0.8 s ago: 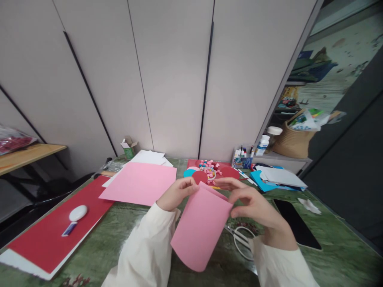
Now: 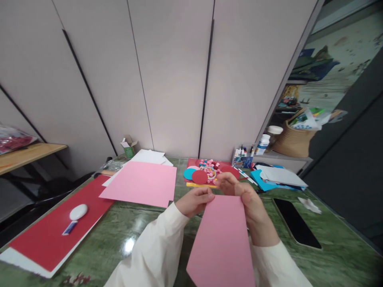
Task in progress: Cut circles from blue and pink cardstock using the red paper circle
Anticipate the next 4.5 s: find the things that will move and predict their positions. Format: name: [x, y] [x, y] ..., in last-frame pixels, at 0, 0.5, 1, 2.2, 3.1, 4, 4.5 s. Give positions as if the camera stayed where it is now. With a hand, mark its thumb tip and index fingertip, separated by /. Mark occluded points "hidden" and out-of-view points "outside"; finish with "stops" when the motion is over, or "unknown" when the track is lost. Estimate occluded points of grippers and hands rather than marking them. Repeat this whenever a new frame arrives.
folded pink cardstock sheet: [221, 243] [212, 218] [221, 233] [207, 195] [210, 209] [210, 213] [210, 216]
left hand: [217, 195]/[208, 200] [206, 187]/[201, 189] [208, 193]/[203, 194] [198, 183]/[194, 183] [201, 184]/[199, 183] [212, 191]/[212, 189] [212, 191]/[212, 187]
right hand: [247, 196]/[243, 206] [234, 194]/[239, 202] [255, 187]/[243, 204] [221, 186]/[224, 171] [222, 184]/[224, 184] [215, 191]/[213, 192] [217, 189]/[215, 189]

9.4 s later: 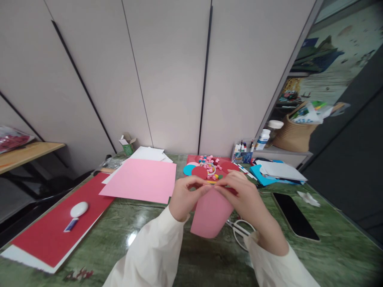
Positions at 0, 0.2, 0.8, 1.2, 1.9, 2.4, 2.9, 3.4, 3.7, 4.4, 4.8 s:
folded pink cardstock sheet: [211, 212] [211, 212] [211, 212] [210, 213] [210, 213] [209, 213] [206, 201] [203, 237] [214, 242] [211, 199] [212, 215]
left hand: [211, 187]/[211, 187] [211, 187]/[210, 188] [212, 187]/[211, 187] [212, 186]/[211, 187] [213, 187]/[211, 187] [212, 188]/[211, 187] [198, 178]/[197, 179] [208, 184]/[203, 188] [218, 192]/[215, 196] [199, 176]/[198, 179] [200, 178]/[198, 179]
right hand: [217, 187]/[216, 189] [218, 187]/[216, 190] [218, 187]/[216, 190] [218, 187]/[215, 189] [217, 188]/[214, 188] [217, 188]/[214, 189] [222, 181]/[222, 176] [242, 207]/[237, 200] [250, 211]/[247, 208] [221, 182]/[222, 181] [230, 179]/[233, 189]

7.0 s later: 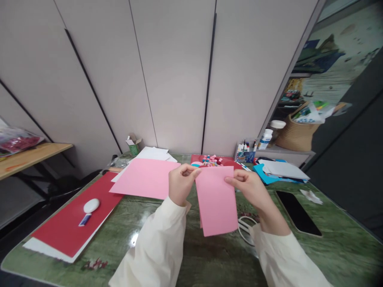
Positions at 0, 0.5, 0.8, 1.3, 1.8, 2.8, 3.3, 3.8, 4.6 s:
folded pink cardstock sheet: [217, 200] [218, 200] [217, 196] [217, 191] [215, 186] [213, 177] [212, 175] [210, 171] [208, 167]
left hand: [200, 170]/[198, 172] [200, 169]/[203, 169] [208, 183]/[212, 172] [209, 191]/[210, 164] [207, 189]/[215, 173] [206, 188]/[210, 165] [205, 186]/[208, 162] [203, 184]/[209, 165] [204, 182]/[206, 161]
right hand: [225, 179]/[228, 183] [225, 178]/[234, 184] [226, 176]/[232, 183] [229, 173]/[229, 179] [229, 174]/[228, 178] [227, 173]/[228, 180] [224, 174]/[225, 181] [225, 173]/[224, 179] [226, 171]/[226, 180]

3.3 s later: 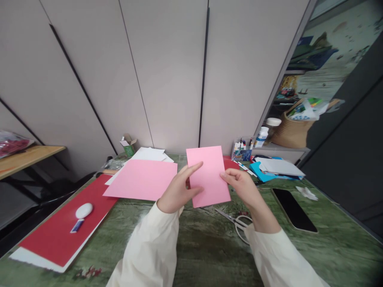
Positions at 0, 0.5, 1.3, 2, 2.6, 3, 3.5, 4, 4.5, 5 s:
folded pink cardstock sheet: [208, 176] [206, 172] [204, 168] [203, 166] [203, 166] [202, 165] [199, 164] [202, 167] [194, 167] [167, 156]
left hand: [201, 188]/[204, 163] [199, 186]/[204, 166] [199, 184]/[201, 161] [199, 182]/[199, 159] [199, 182]/[197, 159] [198, 180]/[195, 157] [198, 179]/[200, 164] [201, 184]/[205, 166] [194, 175]/[195, 162] [166, 162]/[161, 148]
right hand: [221, 175]/[222, 181] [221, 173]/[220, 180] [222, 172]/[222, 181] [220, 174]/[224, 187] [221, 174]/[229, 191] [226, 174]/[233, 195] [222, 176]/[230, 193] [220, 178]/[225, 195] [209, 183]/[217, 199] [208, 188]/[208, 187]

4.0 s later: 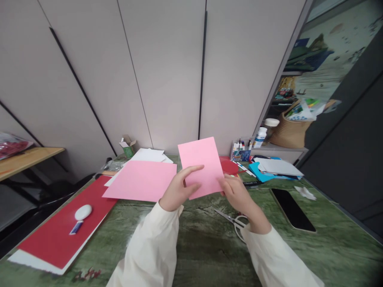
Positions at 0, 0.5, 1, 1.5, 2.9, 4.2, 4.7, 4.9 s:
folded pink cardstock sheet: [201, 167] [193, 168] [166, 157] [178, 158] [217, 187] [218, 183] [215, 180] [215, 179]
red paper circle: hidden hidden [200, 172] hidden [218, 187] [217, 184] [215, 180] [215, 180]
left hand: [200, 184]/[204, 167] [193, 176]/[194, 163] [166, 163]/[160, 149] [175, 165]/[174, 154] [213, 181]/[219, 179] [215, 189]/[220, 182] [212, 185]/[216, 177] [213, 186]/[216, 177]
right hand: [219, 178]/[224, 195] [207, 184]/[215, 200] [207, 189]/[208, 188] [202, 173]/[204, 165] [232, 180]/[236, 173] [234, 180]/[237, 187] [227, 184]/[234, 192] [228, 183]/[235, 191]

